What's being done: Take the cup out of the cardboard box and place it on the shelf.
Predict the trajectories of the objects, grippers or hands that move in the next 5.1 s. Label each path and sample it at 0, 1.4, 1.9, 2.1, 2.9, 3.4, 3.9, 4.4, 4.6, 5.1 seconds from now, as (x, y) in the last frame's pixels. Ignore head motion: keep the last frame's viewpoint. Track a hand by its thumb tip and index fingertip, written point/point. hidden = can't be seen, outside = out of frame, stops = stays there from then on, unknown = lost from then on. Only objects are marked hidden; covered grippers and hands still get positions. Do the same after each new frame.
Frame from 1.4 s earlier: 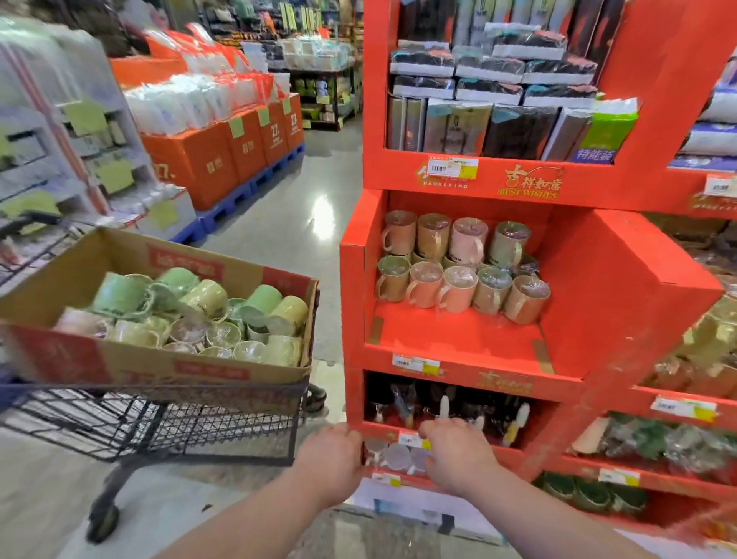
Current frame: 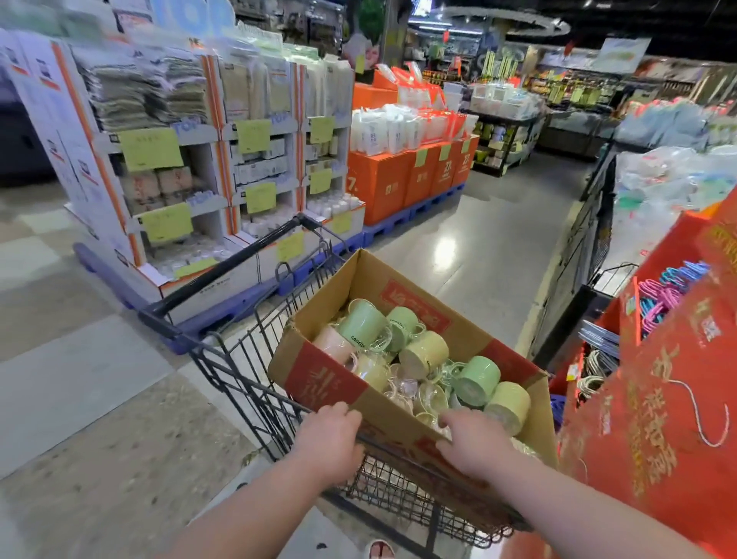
yellow-green mug: (371, 371) (375, 379) (429, 373) (435, 375) (439, 370) (440, 363) (471, 401) (576, 485) outside outside
mint green mug: (365, 324) (365, 324) (365, 324) (365, 324) (367, 313) (400, 337) (420, 384) (509, 451) (606, 533) outside
left hand: (361, 434)/(358, 418) (374, 343)/(371, 338) (396, 343)/(388, 330) (399, 339)/(385, 326) (375, 321)/(369, 319) (385, 329)/(382, 324) (401, 379)/(396, 369) (484, 443)/(482, 439) (577, 523)/(575, 511) outside
right hand: (434, 434)/(438, 420) (395, 380)/(400, 380) (449, 381)/(457, 381) (453, 383)/(463, 382) (455, 379)/(464, 382) (456, 371)/(460, 375) (492, 413)/(497, 419) (598, 507)/(612, 518) outside outside

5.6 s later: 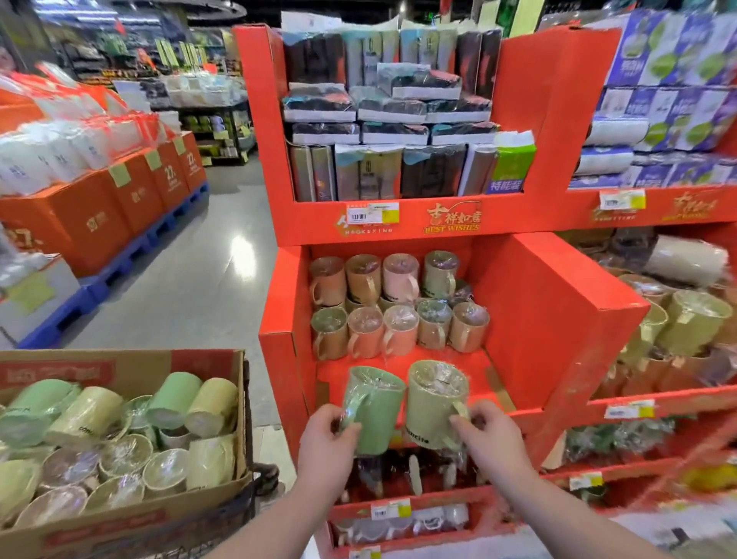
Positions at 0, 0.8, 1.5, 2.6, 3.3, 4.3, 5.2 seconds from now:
yellow-green mug: (434, 403) (361, 342) (347, 357) (344, 346) (340, 351) (337, 354) (341, 358)
mint green mug: (372, 409) (355, 387) (340, 401) (386, 358) (388, 360) (377, 358) (379, 357)
left hand: (355, 421)/(351, 421) (340, 414)/(336, 403) (330, 435)/(332, 419) (368, 380)/(368, 372) (354, 377)/(320, 353) (344, 374)/(321, 356) (350, 413)/(334, 406)
right hand: (454, 414)/(464, 423) (375, 355)/(381, 356) (344, 380)/(358, 384) (387, 354)/(388, 344) (383, 368)/(393, 350) (376, 353)/(388, 349) (361, 414)/(347, 398)

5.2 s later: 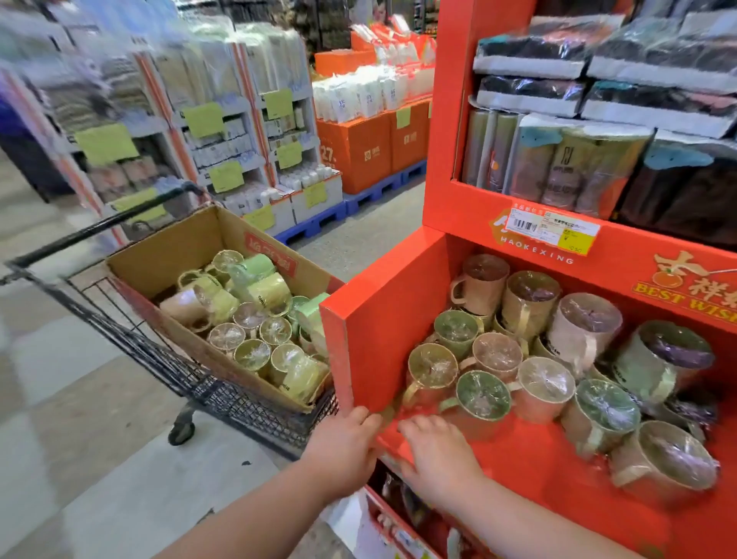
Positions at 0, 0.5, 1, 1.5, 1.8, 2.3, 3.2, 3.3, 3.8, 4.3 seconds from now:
yellow-green mug: (305, 378) (305, 378) (305, 378) (305, 378) (305, 378) (305, 378) (293, 364) (291, 357) (278, 337) (275, 333)
left hand: (378, 438)/(380, 417) (254, 448)/(265, 425) (131, 440)/(147, 411) (144, 398)/(158, 374) (182, 346)/(194, 331) (228, 324)/(240, 311) (250, 285)/(259, 278) (254, 278)/(263, 273) (266, 275)/(268, 273) (252, 265)/(251, 264)
right hand: (391, 449)/(396, 420) (300, 447)/(302, 423) (193, 433)/(205, 408) (210, 388)/(223, 371) (266, 361)/(277, 347) (312, 367)/(319, 360) (292, 353)/(304, 358) (292, 345)/(302, 349) (280, 333)/(278, 333) (274, 327)/(277, 333)

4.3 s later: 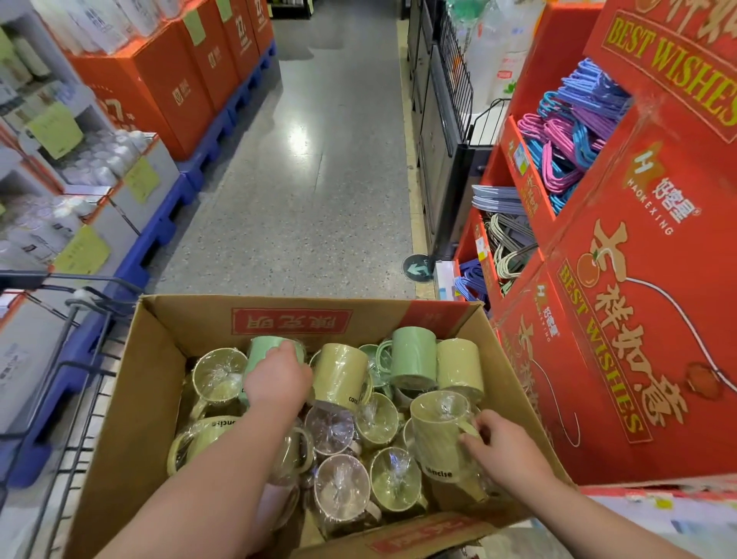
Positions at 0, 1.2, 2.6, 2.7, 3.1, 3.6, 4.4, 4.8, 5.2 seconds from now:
yellow-green mug: (443, 435) (551, 476) outside outside outside outside outside stops
mint green mug: (272, 361) (478, 421) outside outside outside outside outside outside outside
left hand: (299, 358)/(288, 355) (463, 423)/(452, 419) outside outside outside outside outside outside outside
right hand: (459, 432)/(472, 438) (578, 482)/(595, 495) outside outside outside outside outside outside outside

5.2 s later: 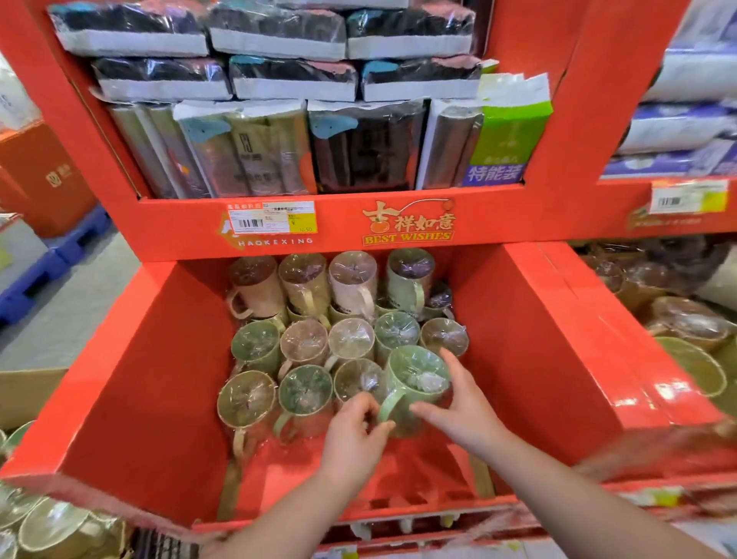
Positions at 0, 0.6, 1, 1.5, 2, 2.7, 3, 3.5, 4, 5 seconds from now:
mint green mug: (415, 388) (416, 405) (414, 402) (414, 400) (412, 401) (420, 394) (420, 394) (420, 394) hidden hidden
left hand: (389, 422)/(378, 421) (348, 509)/(326, 507) (345, 510)/(326, 506) (346, 512)/(325, 511) (345, 507)/(327, 495) (303, 525)/(287, 507) outside outside outside outside
right hand: (407, 409)/(439, 347) (404, 421)/(430, 378) (406, 427)/(426, 364) (414, 419)/(427, 362) (413, 424)/(423, 362) (348, 481)/(332, 452) (287, 543)/(268, 512) outside outside outside

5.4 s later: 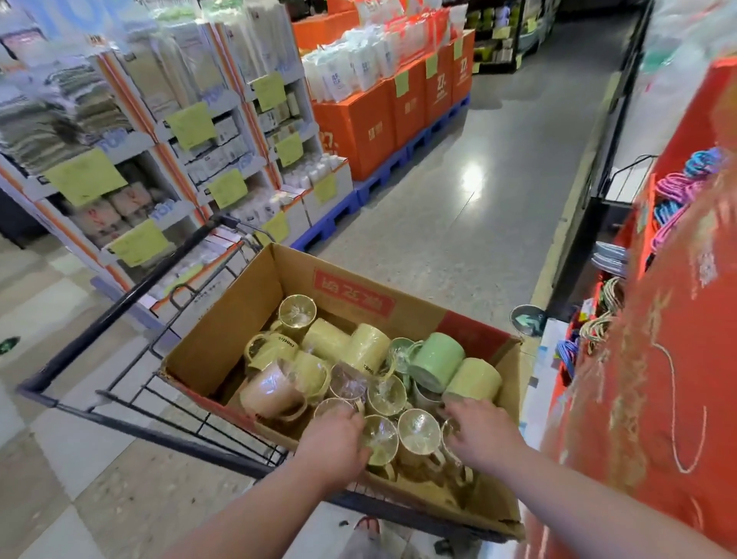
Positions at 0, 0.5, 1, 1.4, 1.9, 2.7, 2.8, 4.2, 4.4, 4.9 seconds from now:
yellow-green mug: (365, 350) (365, 350) (365, 350) (364, 351) (355, 354) (374, 347) (382, 349) outside outside hidden
pale pink mug: (269, 392) (269, 392) (269, 392) (292, 365) (299, 352) (319, 343) (326, 344) outside outside outside
left hand: (369, 440)/(364, 421) (315, 380)/(314, 352) (296, 398)/(292, 341) (309, 370)/(293, 326) (312, 347)/(301, 328) (331, 341)/(318, 311) (340, 344)/(328, 312) outside outside outside
right hand: (448, 429)/(441, 401) (393, 382)/(397, 366) (376, 356)/(388, 343) (364, 346)/(398, 337) (350, 356)/(379, 342) (362, 352)/(399, 330) (371, 352)/(412, 333) outside unknown

